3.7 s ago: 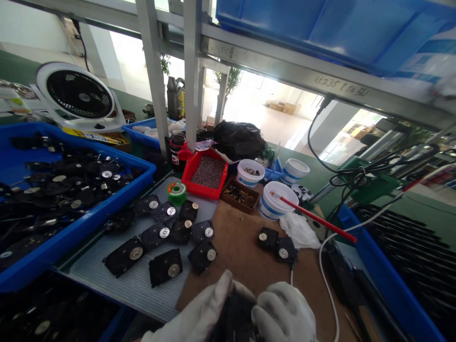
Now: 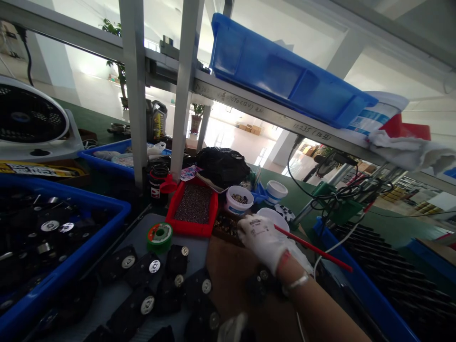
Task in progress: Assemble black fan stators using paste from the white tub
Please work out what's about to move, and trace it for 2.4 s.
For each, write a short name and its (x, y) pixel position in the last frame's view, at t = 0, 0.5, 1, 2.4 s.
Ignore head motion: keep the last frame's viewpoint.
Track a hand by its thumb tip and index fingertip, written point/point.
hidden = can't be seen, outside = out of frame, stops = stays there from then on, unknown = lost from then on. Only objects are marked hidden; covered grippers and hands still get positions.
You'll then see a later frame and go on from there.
right hand: (238, 236)/(242, 235) (248, 332)/outside outside outside/(260, 322)

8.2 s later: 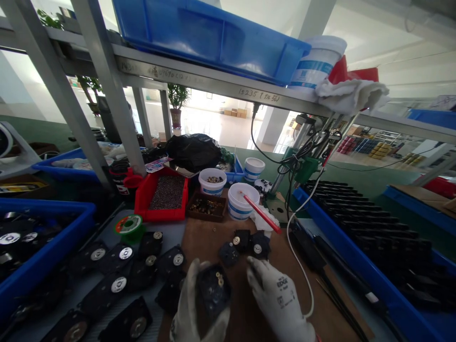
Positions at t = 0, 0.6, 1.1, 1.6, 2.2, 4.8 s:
black plastic stator housing: hidden (223, 258) (219, 282) (224, 321) (223, 335) (220, 321)
black stator cover plate: (229, 253) (240, 258) (272, 282) (245, 311) hidden hidden
right hand: (254, 268)/(245, 256) (244, 267)/(240, 241) (276, 280)/(281, 254) (247, 308)/(241, 307) (240, 322)/(234, 322) (263, 235)/(271, 239)

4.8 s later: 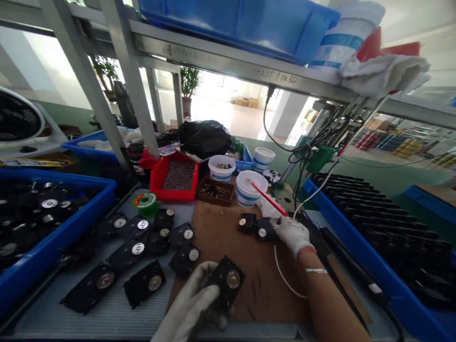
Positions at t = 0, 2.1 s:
black plastic stator housing: (226, 283) outside
left hand: (218, 279)/(224, 275) outside

